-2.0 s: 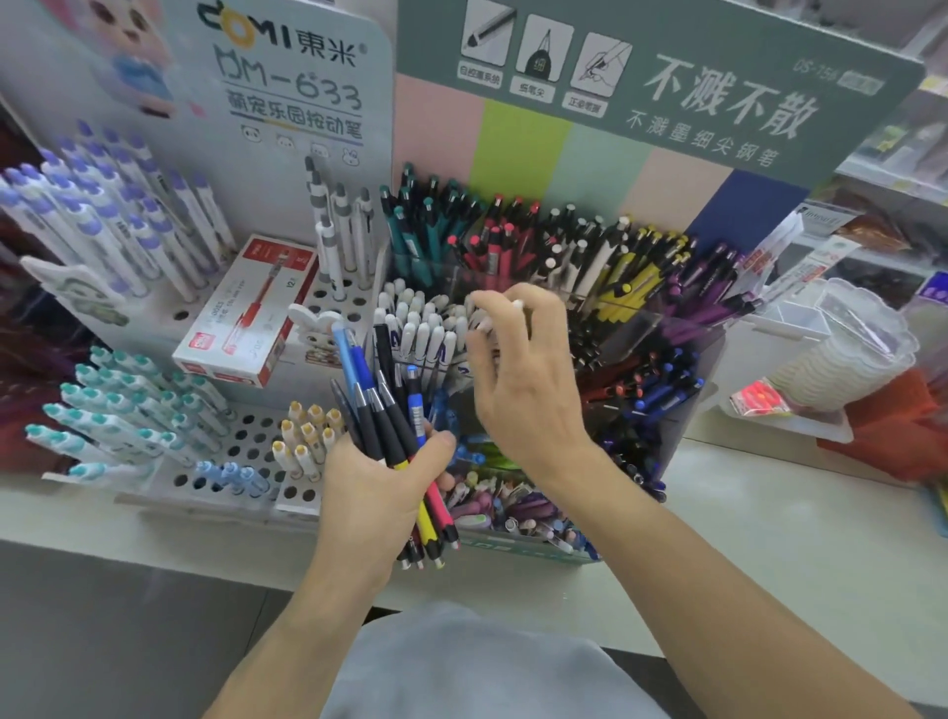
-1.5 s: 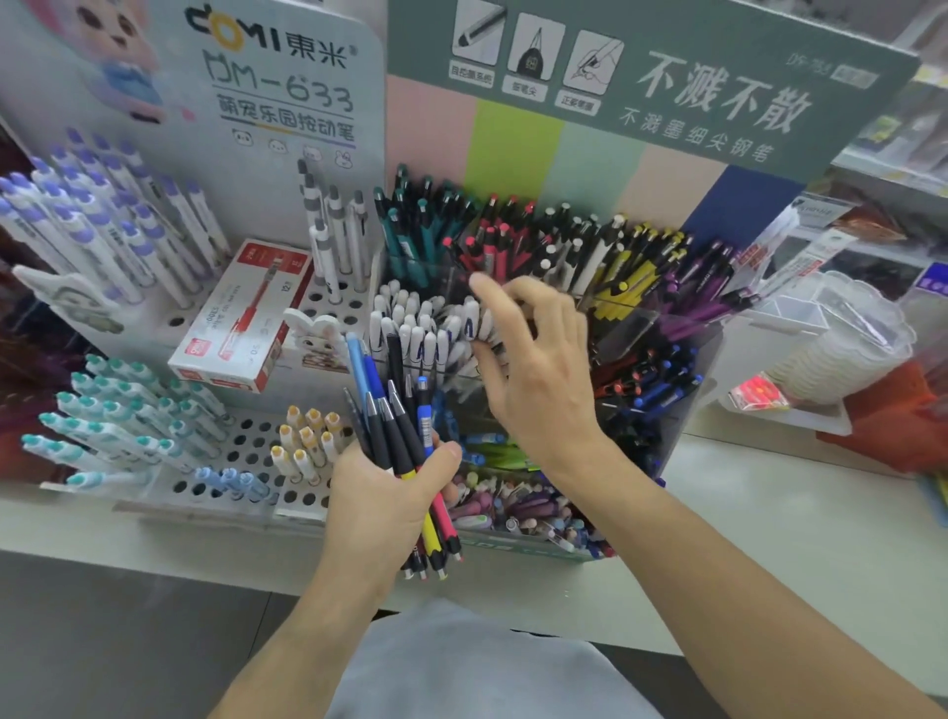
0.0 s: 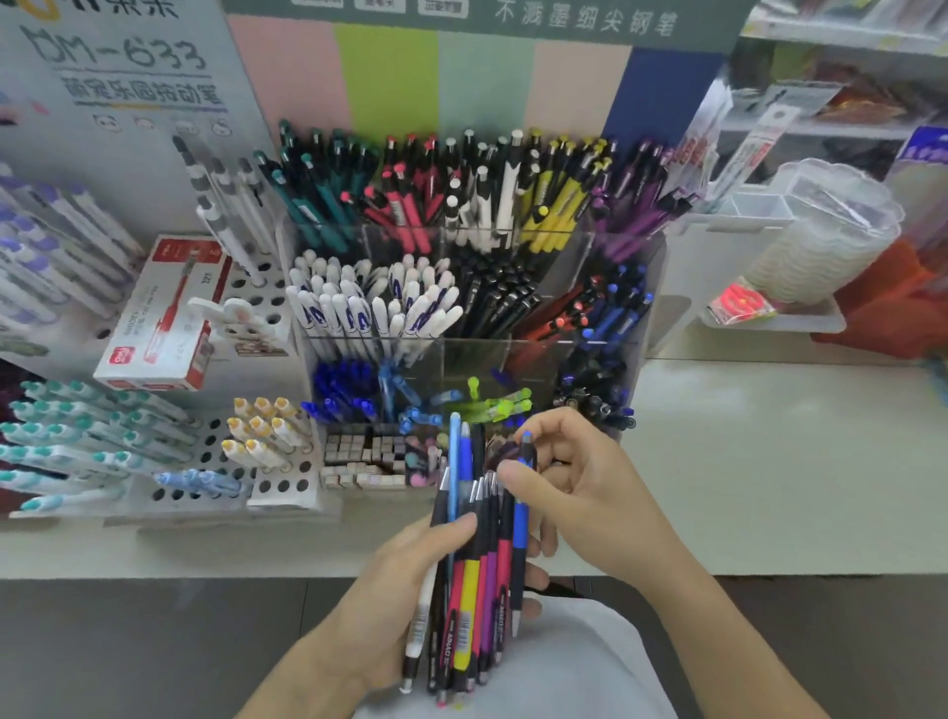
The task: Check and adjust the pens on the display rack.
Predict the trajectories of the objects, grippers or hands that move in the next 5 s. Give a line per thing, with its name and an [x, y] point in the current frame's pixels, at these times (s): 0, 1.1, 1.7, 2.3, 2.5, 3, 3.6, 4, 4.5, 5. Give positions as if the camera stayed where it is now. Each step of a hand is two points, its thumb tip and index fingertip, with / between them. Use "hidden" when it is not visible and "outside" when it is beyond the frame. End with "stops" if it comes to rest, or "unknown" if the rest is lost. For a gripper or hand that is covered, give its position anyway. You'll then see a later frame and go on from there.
bunch of assorted pens: [471, 563] [496, 590] [510, 614] [511, 599] [510, 596] [442, 536] [423, 421] [414, 364] [422, 344] [419, 353]
white pen with black grip: [424, 593] [468, 620] [484, 664] [483, 612] [483, 611] [520, 428] [500, 415] [576, 90] [511, 151] [486, 147]
pink pens with black grips: [456, 586] [494, 630] [502, 655] [505, 604] [505, 601] [430, 551] [414, 440] [401, 384] [410, 363] [408, 373]
blue pen with black grip: [520, 526] [527, 592] [539, 600] [498, 554] [485, 540] [455, 506] [445, 397] [429, 337] [437, 318] [436, 326]
light blue pen: [453, 467] [482, 474] [494, 473] [500, 463] [470, 460] [395, 452] [377, 325] [359, 278] [373, 259] [369, 265]
clear pen with blue cap: [467, 460] hidden hidden hidden hidden hidden [392, 324] [375, 274] [386, 258] [383, 263]
left hand: [495, 519]/[520, 519] [527, 535]/[542, 524] [502, 535]/[561, 542] [575, 606]/[553, 561] [575, 601]/[549, 560] [506, 536]/[482, 493] [488, 400]/[465, 387] [472, 347]/[457, 331] [472, 325]/[459, 311] [473, 335]/[458, 319]
right hand: [504, 469]/[521, 450] [524, 539]/[527, 500] [485, 558]/[494, 508] [496, 534]/[488, 497] [485, 541]/[487, 521] [584, 477]/[612, 441] [502, 439]/[470, 344] [561, 123]/[633, 16] [531, 141]/[578, 99] [430, 208]/[466, 63]

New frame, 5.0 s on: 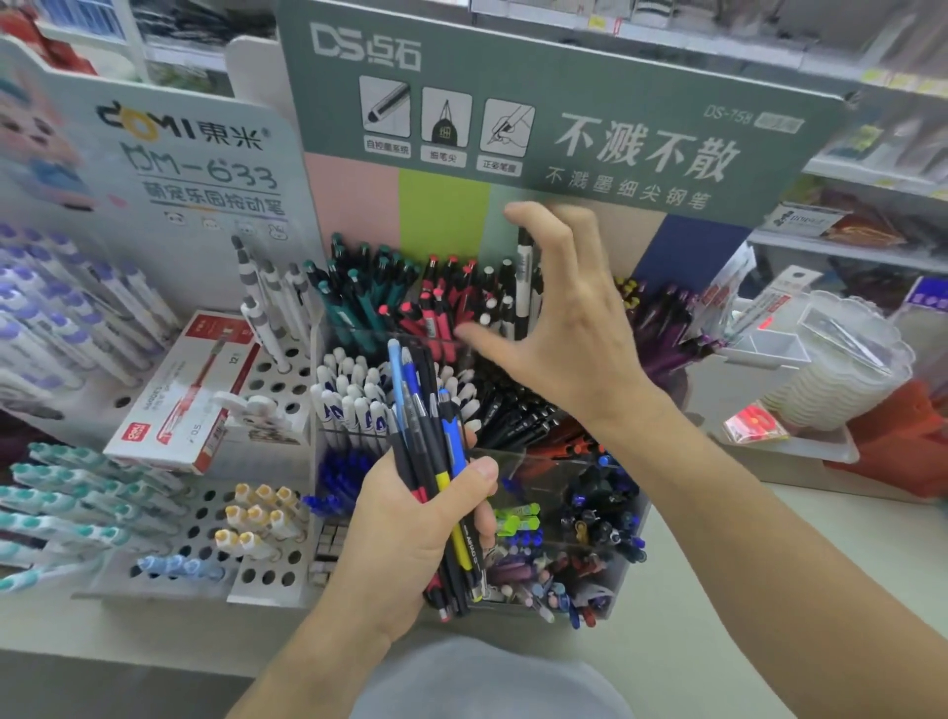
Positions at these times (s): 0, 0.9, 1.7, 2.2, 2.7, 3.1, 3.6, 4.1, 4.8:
bunch of assorted pens: [434, 474] [430, 490] [495, 616] [507, 632] [507, 634] [500, 626] [500, 632] [493, 623] [506, 623]
pink pens with black grips: [421, 495] [415, 509] [480, 639] [493, 655] [503, 658] [500, 657] [502, 657] [530, 688] [609, 569]
blue pen with black grip: [455, 448] [449, 461] [535, 612] [557, 633] [552, 639] [542, 634] hidden hidden [540, 629]
light blue pen: [397, 381] [392, 396] [483, 491] [505, 503] [505, 497] [490, 501] [489, 502] [496, 515] [490, 528]
clear pen with blue cap: [410, 379] [407, 394] [492, 495] [513, 511] [515, 490] [500, 497] [500, 495] [506, 512] [503, 528]
purple pen with black grip: hidden hidden hidden hidden [520, 650] hidden hidden hidden [503, 660]
left hand: [491, 463]/[477, 441] [484, 476]/[472, 455] [531, 603]/[558, 581] [506, 600]/[564, 635] [496, 522]/[566, 569] [512, 540]/[555, 559] [504, 547]/[550, 558] [543, 583]/[549, 583] [536, 580]/[545, 584]
right hand: [462, 329]/[513, 215] [510, 332]/[520, 271] [510, 541]/[503, 486] [521, 591]/[534, 534] [497, 582]/[503, 535] [512, 580]/[503, 545] [513, 592]/[512, 547] [507, 648]/[511, 626] [544, 553]/[530, 510]

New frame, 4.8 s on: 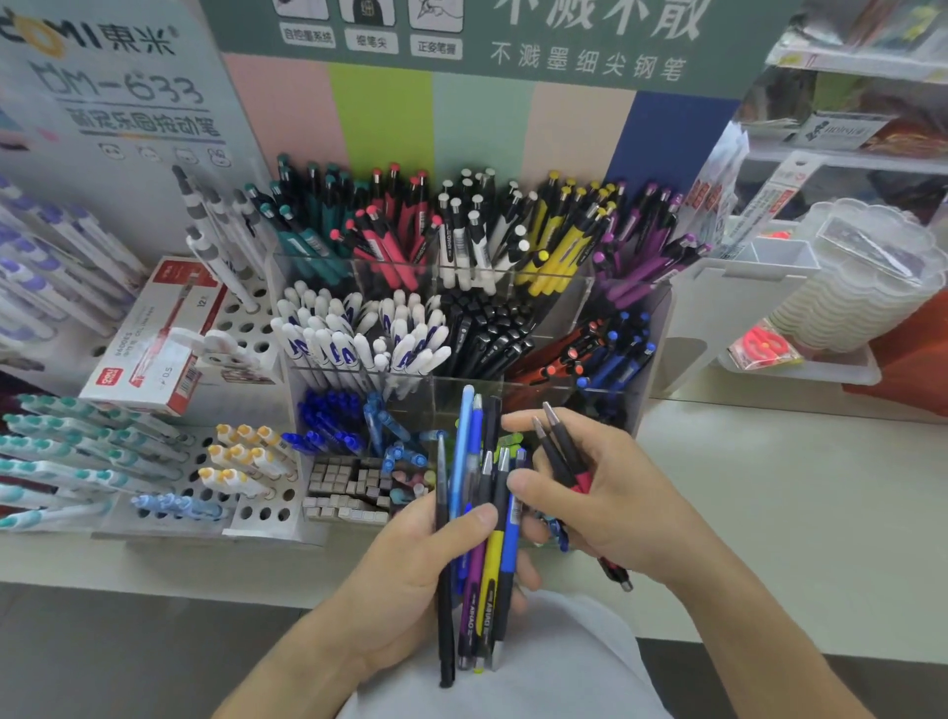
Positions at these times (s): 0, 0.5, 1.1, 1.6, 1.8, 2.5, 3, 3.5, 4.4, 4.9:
bunch of assorted pens: [477, 541] [487, 538] [436, 496] [435, 472] [414, 451] [393, 457] [338, 427] [284, 372] [300, 373] [308, 385]
pink pens with black grips: [582, 486] [606, 472] [603, 529] [556, 581] [517, 570] [521, 535] [486, 442] [487, 170] [388, 207] [381, 233]
blue pen with black grip: [511, 546] [535, 535] [467, 486] [471, 460] [449, 438] [429, 461] [368, 423] [313, 351] [321, 345] [324, 355]
light blue pen: [461, 452] [476, 456] [420, 448] [420, 416] [397, 390] [382, 401] [288, 366] [229, 291] [257, 291] [270, 291]
clear pen with blue cap: [474, 452] [489, 463] [438, 444] [439, 420] [416, 398] [401, 411] [308, 365] [254, 285] [275, 281] [287, 293]
purple pen with black grip: [474, 575] [484, 550] hidden hidden hidden hidden hidden hidden hidden hidden
left hand: [504, 499]/[520, 505] [527, 549]/[532, 509] [498, 516]/[491, 496] [508, 477]/[493, 462] [480, 460]/[477, 442] [450, 474]/[438, 471] [420, 439]/[410, 433] [352, 369]/[351, 364] [376, 358]/[363, 358] [369, 381]/[372, 366]
right hand: [515, 474]/[502, 433] [541, 437]/[548, 456] [596, 418]/[567, 437] [513, 484]/[487, 519] [478, 502]/[452, 509] [459, 542]/[466, 504] [514, 427]/[506, 429] [488, 157]/[503, 144] [352, 162]/[369, 131] [399, 218]/[387, 167]

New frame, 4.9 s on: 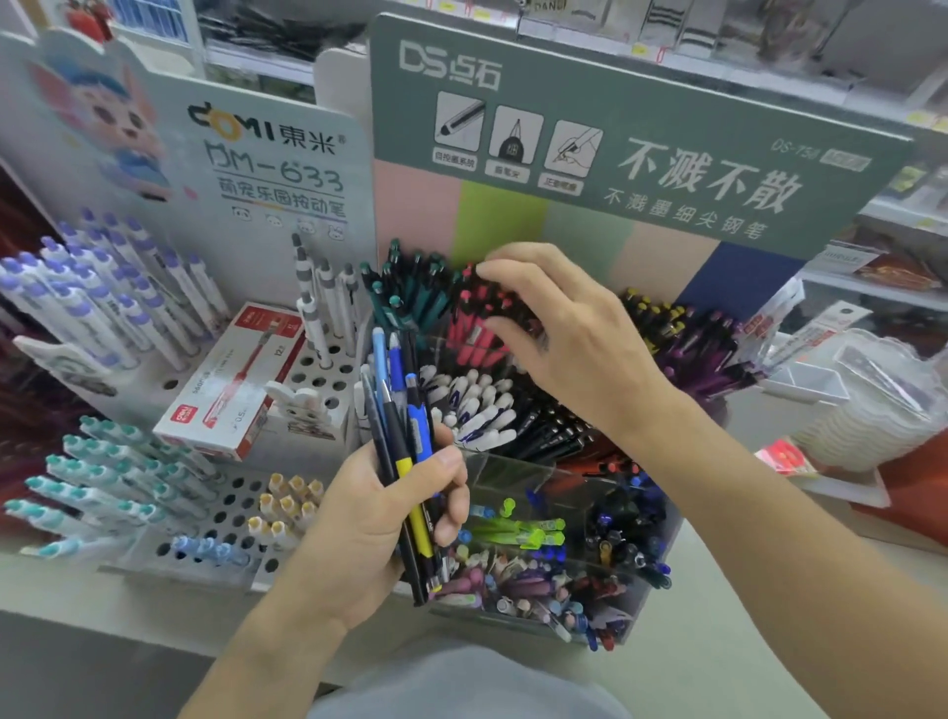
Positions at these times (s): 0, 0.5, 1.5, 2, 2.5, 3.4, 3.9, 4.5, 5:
bunch of assorted pens: [401, 460] [473, 518] [512, 600] [479, 554] [396, 564] [465, 558] [533, 622] [516, 630] [483, 627]
blue pen with black grip: [419, 433] [477, 481] [551, 637] [669, 404] [539, 479] [666, 453] hidden hidden hidden
slim black pens: hidden [501, 467] [551, 528] [503, 505] [413, 526] [486, 551] [571, 623] [559, 671] [514, 651]
light blue pen: [381, 368] [463, 409] [522, 498] [470, 481] [380, 501] [442, 477] [537, 526] [522, 551] [478, 513]
clear pen with blue cap: [396, 371] [479, 410] [481, 449] [481, 467] [393, 492] [453, 473] [551, 530] [531, 606] [498, 570]
purple pen with black grip: hidden [492, 621] [534, 618] hidden hidden hidden [552, 686] [545, 679] [515, 613]
left hand: [463, 465]/[458, 447] [530, 527]/[551, 465] [556, 653]/[594, 589] [530, 533]/[538, 527] [433, 544]/[448, 560] [508, 540]/[511, 515] [588, 605]/[611, 585] [555, 606]/[583, 616] [537, 621]/[537, 586]
right hand: [495, 313]/[494, 269] [530, 301]/[553, 257] [553, 598]/[574, 549] [711, 407]/[768, 392] [551, 468]/[587, 451] [679, 437]/[701, 424] [567, 550]/[568, 475] [538, 522]/[522, 511] [541, 519]/[548, 478]

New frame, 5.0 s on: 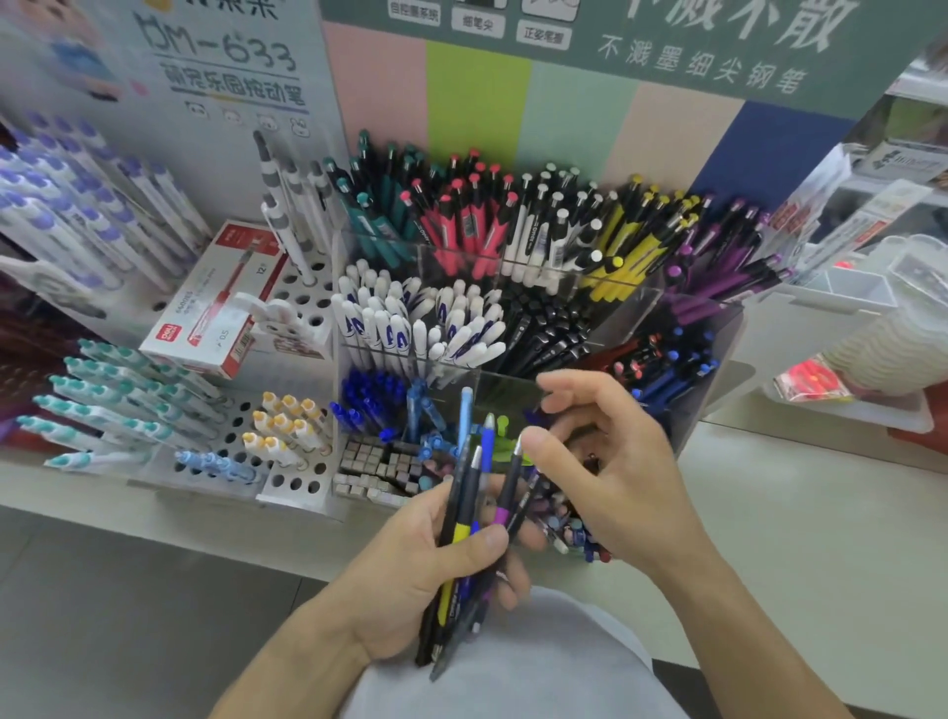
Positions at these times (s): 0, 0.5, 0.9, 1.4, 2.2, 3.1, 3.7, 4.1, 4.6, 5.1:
bunch of assorted pens: [467, 534] [473, 526] [449, 504] [446, 488] [412, 453] [422, 429] [423, 440] [425, 453] [430, 471] [460, 496]
slim black pens: [496, 556] [513, 541] [568, 420] [468, 548] [518, 477] [520, 321] [537, 325] hidden hidden hidden
light blue pen: [464, 427] [465, 414] [420, 412] [403, 416] [392, 363] [403, 335] [410, 339] [413, 356] [414, 379] [447, 436]
clear pen with blue cap: [483, 482] [482, 496] [452, 482] [426, 428] [417, 406] [429, 379] [435, 383] [436, 394] [442, 426] [486, 474]
purple pen with black grip: [499, 522] [503, 526] [471, 493] [462, 480] [419, 473] [424, 429] [435, 474] [436, 482] [459, 491] [502, 479]
left hand: [519, 529]/[525, 498] [514, 531]/[543, 491] [451, 450]/[497, 451] [435, 451]/[482, 448] [478, 441]/[471, 447] [479, 399]/[471, 428] [482, 418]/[472, 443] [488, 425]/[484, 437] [480, 443]/[488, 429] [495, 491]/[510, 441]
right hand: [527, 432]/[535, 390] [518, 476]/[538, 450] [563, 502]/[620, 478] [453, 562]/[471, 547] [551, 486]/[521, 476] [521, 331]/[507, 297] [518, 333]/[549, 294] [500, 336]/[511, 310] [515, 380]/[516, 384] [501, 503]/[509, 496]

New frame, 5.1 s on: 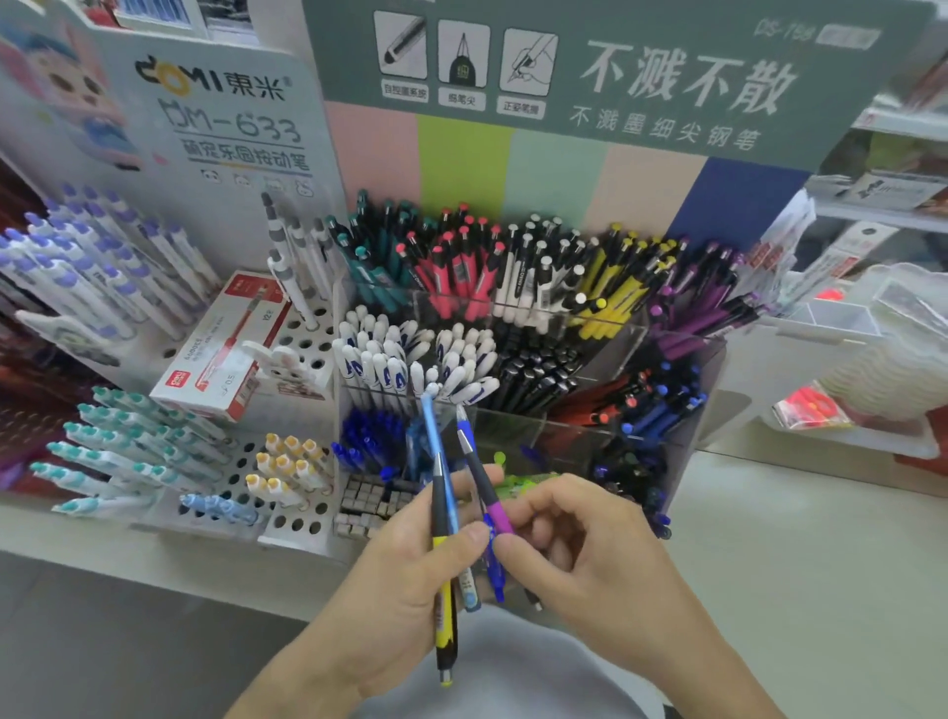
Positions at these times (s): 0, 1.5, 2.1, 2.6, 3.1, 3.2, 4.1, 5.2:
bunch of assorted pens: [456, 534] [466, 491] [359, 490] [273, 490] [328, 503] [326, 502] [310, 500] [539, 352]
light blue pen: [443, 474] [438, 427] [420, 543] [461, 528] [456, 454] [443, 456] hidden hidden
clear pen with blue cap: [481, 511] [462, 438] [451, 544] [377, 512] [433, 539] [434, 538] [380, 441] hidden
purple pen with black grip: [498, 516] [495, 491] [369, 464] [280, 476] [342, 487] [339, 489] [323, 489] [871, 267]
left hand: [490, 529]/[505, 478] [477, 463]/[494, 443] [339, 429]/[358, 415] [251, 439]/[271, 445] [312, 449]/[326, 444] [309, 449]/[323, 442] [307, 453]/[320, 438] [534, 381]/[567, 338]
right hand: [497, 541]/[504, 533] [467, 504]/[454, 526] [458, 593]/[467, 589] [497, 566]/[508, 530] [466, 453]/[471, 438] [460, 444]/[462, 428] [391, 449]/[389, 426] [796, 287]/[942, 218]

